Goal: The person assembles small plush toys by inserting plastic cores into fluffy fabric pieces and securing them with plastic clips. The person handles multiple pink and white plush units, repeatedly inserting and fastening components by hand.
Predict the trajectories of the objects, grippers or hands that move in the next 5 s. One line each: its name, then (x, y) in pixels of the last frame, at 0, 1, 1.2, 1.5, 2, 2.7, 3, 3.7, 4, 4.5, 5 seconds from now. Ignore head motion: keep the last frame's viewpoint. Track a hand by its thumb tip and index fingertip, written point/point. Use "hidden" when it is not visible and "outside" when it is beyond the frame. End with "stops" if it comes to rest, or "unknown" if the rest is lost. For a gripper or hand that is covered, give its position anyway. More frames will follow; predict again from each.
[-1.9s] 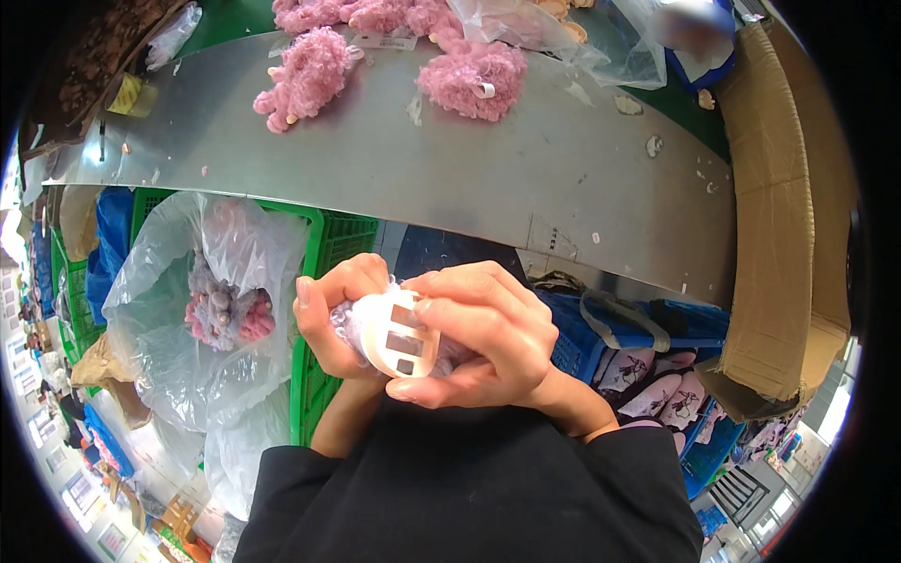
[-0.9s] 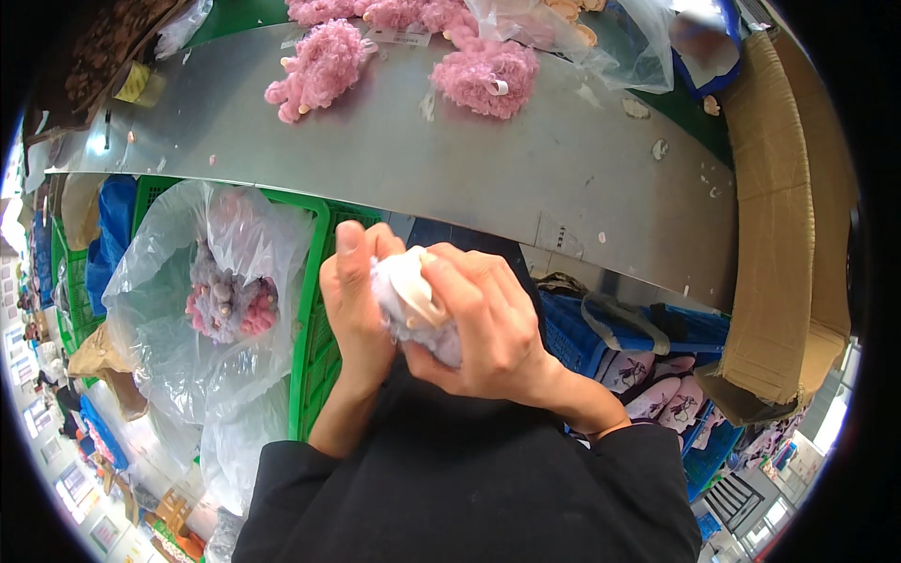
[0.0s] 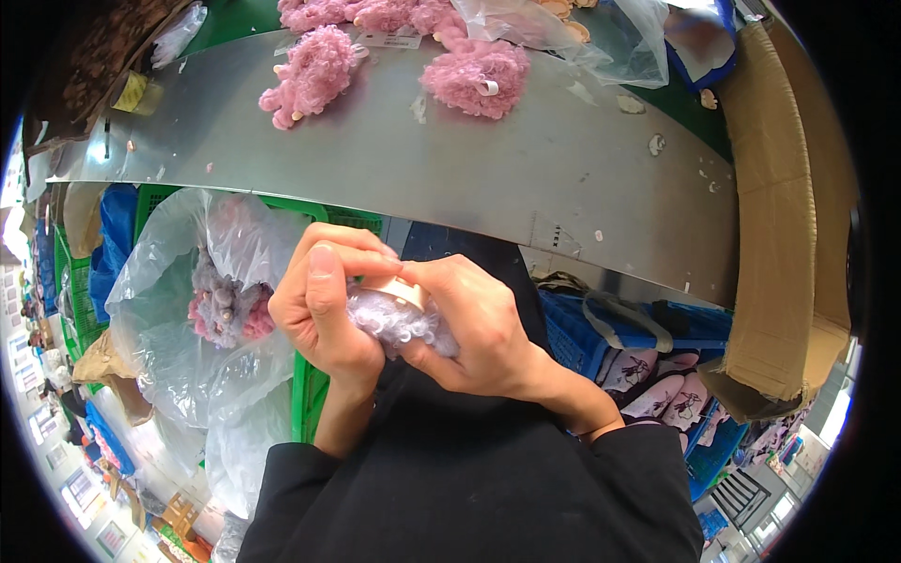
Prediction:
fluffy lavender plush doll: (397, 321) (402, 351) (406, 371) (398, 259) (414, 226) (417, 273) (429, 274) (468, 233) (473, 229) (447, 239) (436, 234)
beige slotted plastic clip: (394, 291) (400, 333) (405, 357) (436, 259) (455, 245) (453, 281) (468, 281) (461, 239) (462, 245) hidden hidden
left hand: (324, 257)/(389, 267) (323, 244)/(382, 315) (309, 287)/(368, 344) (406, 279)/(388, 221) (412, 254)/(363, 190) (430, 289)/(399, 232) (438, 305)/(408, 242) (433, 230)/(416, 202) (438, 229)/(421, 193) (431, 232)/(415, 206) (413, 253)/(416, 193)
right hand: (404, 337)/(402, 274) (400, 339)/(411, 292) (396, 345)/(409, 304) (425, 283)/(436, 218) (426, 280)/(471, 186) (439, 302)/(437, 232) (442, 308)/(430, 251) (471, 240)/(461, 222) (462, 242)/(481, 227) (461, 254)/(469, 238) (463, 243)/(464, 200)

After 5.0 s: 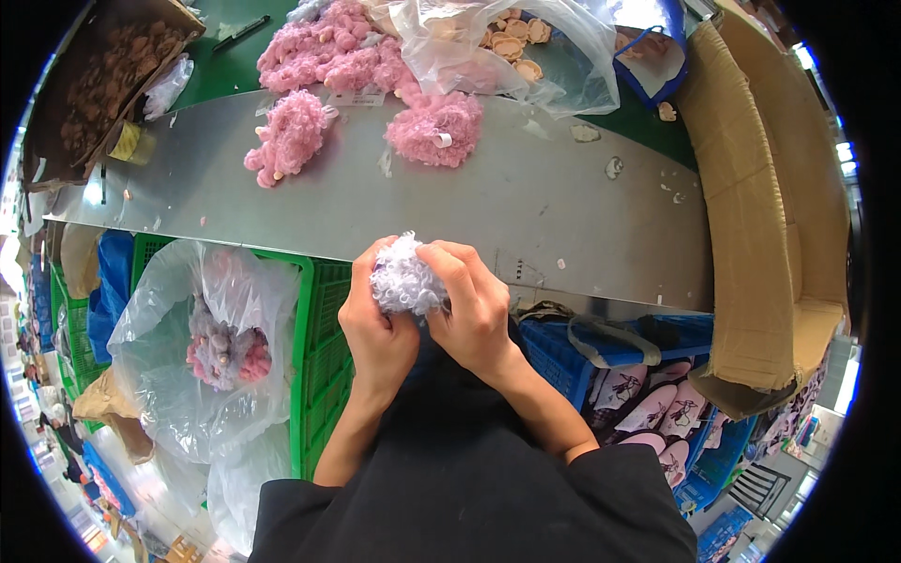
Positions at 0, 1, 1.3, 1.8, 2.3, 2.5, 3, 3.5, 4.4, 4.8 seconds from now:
fluffy lavender plush doll: (408, 277) (415, 254) (421, 245) (417, 236) (400, 227) (406, 239) (394, 240) (378, 256) (393, 286) (227, 352)
left hand: (390, 295)/(388, 241) (383, 267)/(382, 236) (374, 260)/(384, 235) (388, 273)/(387, 226) (392, 267)/(370, 239) (397, 265)/(380, 241) (387, 277)/(342, 236) (345, 269)/(337, 239) (371, 310)/(367, 258) (187, 383)/(164, 342)
right hand: (434, 284)/(428, 245) (461, 267)/(454, 251) (469, 245)/(474, 213) (491, 248)/(501, 231) (445, 270)/(456, 252) (450, 257)/(456, 269) (444, 266)/(438, 287) (488, 257)/(485, 231) (445, 275)/(438, 249) (506, 238)/(488, 227)

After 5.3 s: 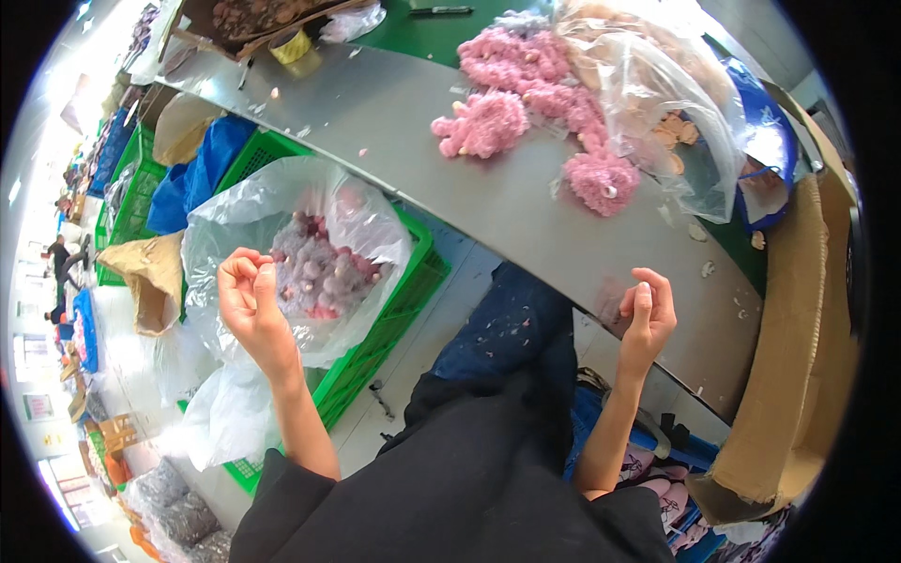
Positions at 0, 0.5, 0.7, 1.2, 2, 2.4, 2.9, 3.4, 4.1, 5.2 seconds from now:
fluffy lavender plush doll: (524, 23) (524, 23) (529, 18) outside (559, 317) (541, 306) (529, 291) (535, 296) (526, 299) (518, 294)
left hand: (265, 268)/(258, 272) (511, 24)/(519, 37) (509, 19)/(514, 13) outside (547, 290)/(571, 278) (499, 256)/(541, 252) (532, 285)/(537, 256) (532, 306)/(542, 269) (511, 294)/(529, 268) (494, 267)/(513, 252)
right hand: (644, 282)/(635, 271) (684, 306)/(684, 296) (677, 312)/(676, 303) (675, 321)/(669, 316) (610, 299)/(601, 315) (597, 268)/(581, 278) (579, 239)/(570, 280) (584, 244)/(575, 281) (576, 245)/(570, 285) (679, 150)/(685, 154)

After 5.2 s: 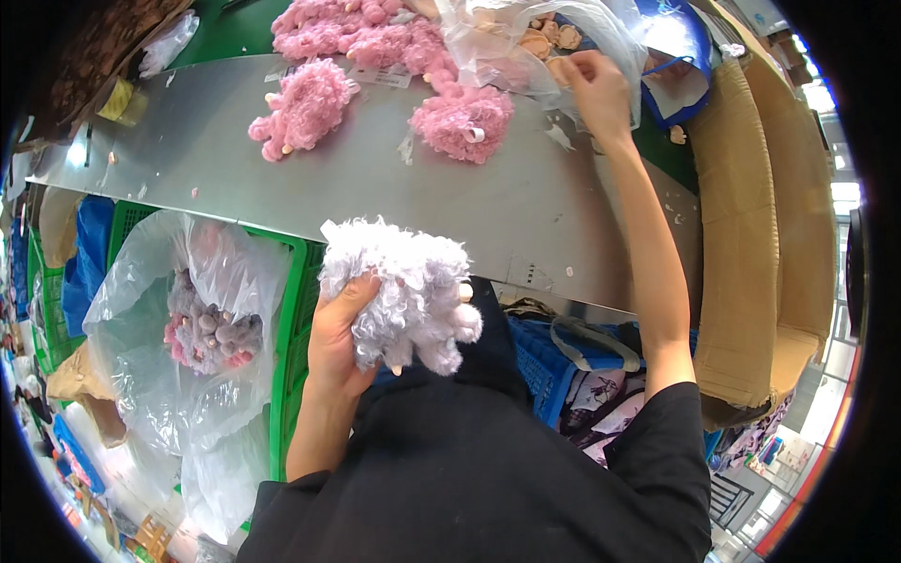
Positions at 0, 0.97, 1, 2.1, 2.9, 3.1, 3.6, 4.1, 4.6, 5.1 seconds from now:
fluffy lavender plush doll: (401, 293) (414, 317) (411, 315) (421, 313) (423, 321) (422, 321) (423, 321) (424, 320) (424, 317) (421, 311)
beige plastic doll face core: (562, 70) (503, 292) (500, 290) (518, 313) (516, 332) (513, 333) (512, 337) (515, 332) (520, 323) (513, 320)
left hand: (361, 275)/(381, 245) (401, 331)/(415, 269) (398, 326)/(411, 267) (396, 313)/(417, 264) (392, 332)/(416, 273) (388, 328)/(413, 273) (373, 333)/(414, 293) (367, 328)/(416, 290) (383, 323)/(422, 277) (392, 324)/(419, 268)
right hand: (562, 59)/(571, 62) (457, 285)/(470, 265) (455, 283)/(472, 265) (447, 326)/(480, 299) (445, 340)/(476, 316) (445, 337)/(472, 315) (444, 336)/(470, 313) (449, 329)/(473, 311) (451, 319)/(479, 308) (451, 322)/(473, 298)

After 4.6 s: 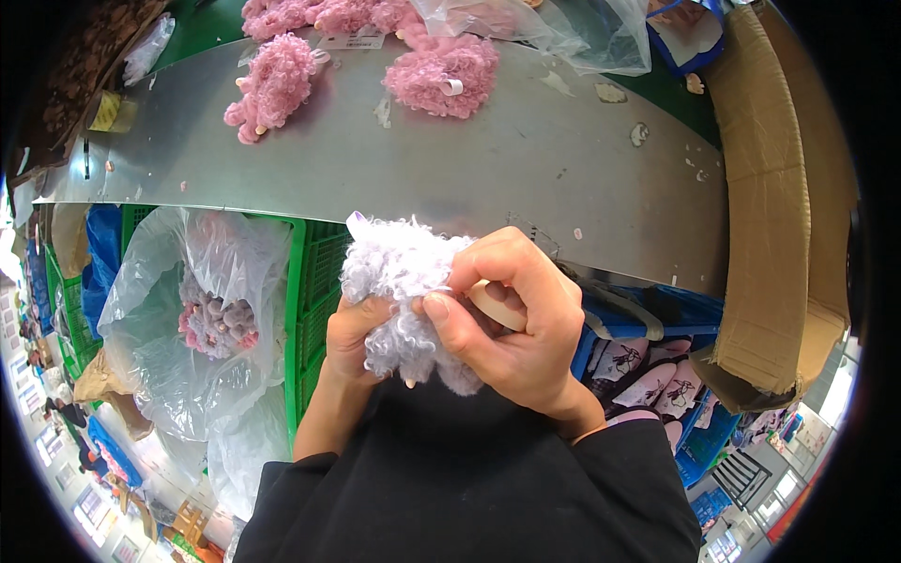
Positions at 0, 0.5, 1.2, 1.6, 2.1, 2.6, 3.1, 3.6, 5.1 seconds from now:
fluffy lavender plush doll: (405, 293) (400, 287) (400, 259) (397, 254) (396, 247) (410, 273) (424, 282) (387, 226) (439, 247)
beige plastic doll face core: (497, 304) (491, 301) (492, 284) (467, 280) (467, 271) (468, 262) (448, 253) (429, 245) hidden
left hand: (364, 301)/(411, 248) (371, 302)/(403, 239) (404, 289)/(402, 242) (395, 276)/(396, 233) (415, 273)/(411, 239) (426, 293)/(438, 262) (431, 313)/(446, 279) (400, 234)/(403, 205) (426, 264)/(428, 202)
right hand: (431, 296)/(457, 283) (433, 298)/(451, 273) (467, 279)/(467, 225) (435, 279)/(448, 240) (418, 275)/(428, 212) (426, 290)/(447, 242) (442, 244)/(446, 205) (408, 238)/(432, 190) (454, 294)/(427, 213)

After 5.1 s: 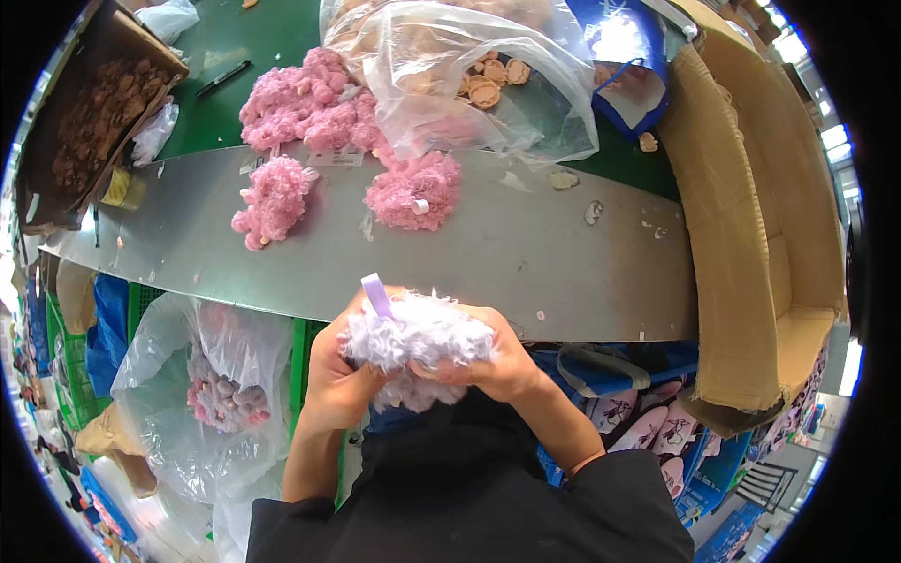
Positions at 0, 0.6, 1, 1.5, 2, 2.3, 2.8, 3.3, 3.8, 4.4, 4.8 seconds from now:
fluffy lavender plush doll: (415, 345) (419, 361) (413, 358) (410, 365) (442, 368) (441, 362) (388, 348) (390, 337) (402, 336) (407, 361) (412, 379)
beige slotted plastic clip: hidden hidden hidden hidden hidden hidden hidden (604, 158) (433, 329) (425, 347) (428, 360)
left hand: (405, 359)/(404, 309) (431, 350)/(386, 367) (410, 360)/(385, 322) (410, 350)/(418, 330) (448, 392)/(441, 321) (446, 376)/(445, 332) (351, 364)/(358, 332) (355, 352)/(359, 319) (412, 343)/(411, 329) (420, 363)/(416, 352) (433, 379)/(419, 365)
right hand: (428, 380)/(405, 316) (440, 381)/(451, 358) (412, 386)/(413, 332) (410, 377)/(434, 359) (442, 396)/(470, 367) (459, 356)/(471, 334) (590, 82)/(596, 72) (619, 109)/(603, 108) (438, 257)/(417, 301) (407, 282)/(434, 322) (411, 298)/(416, 322)

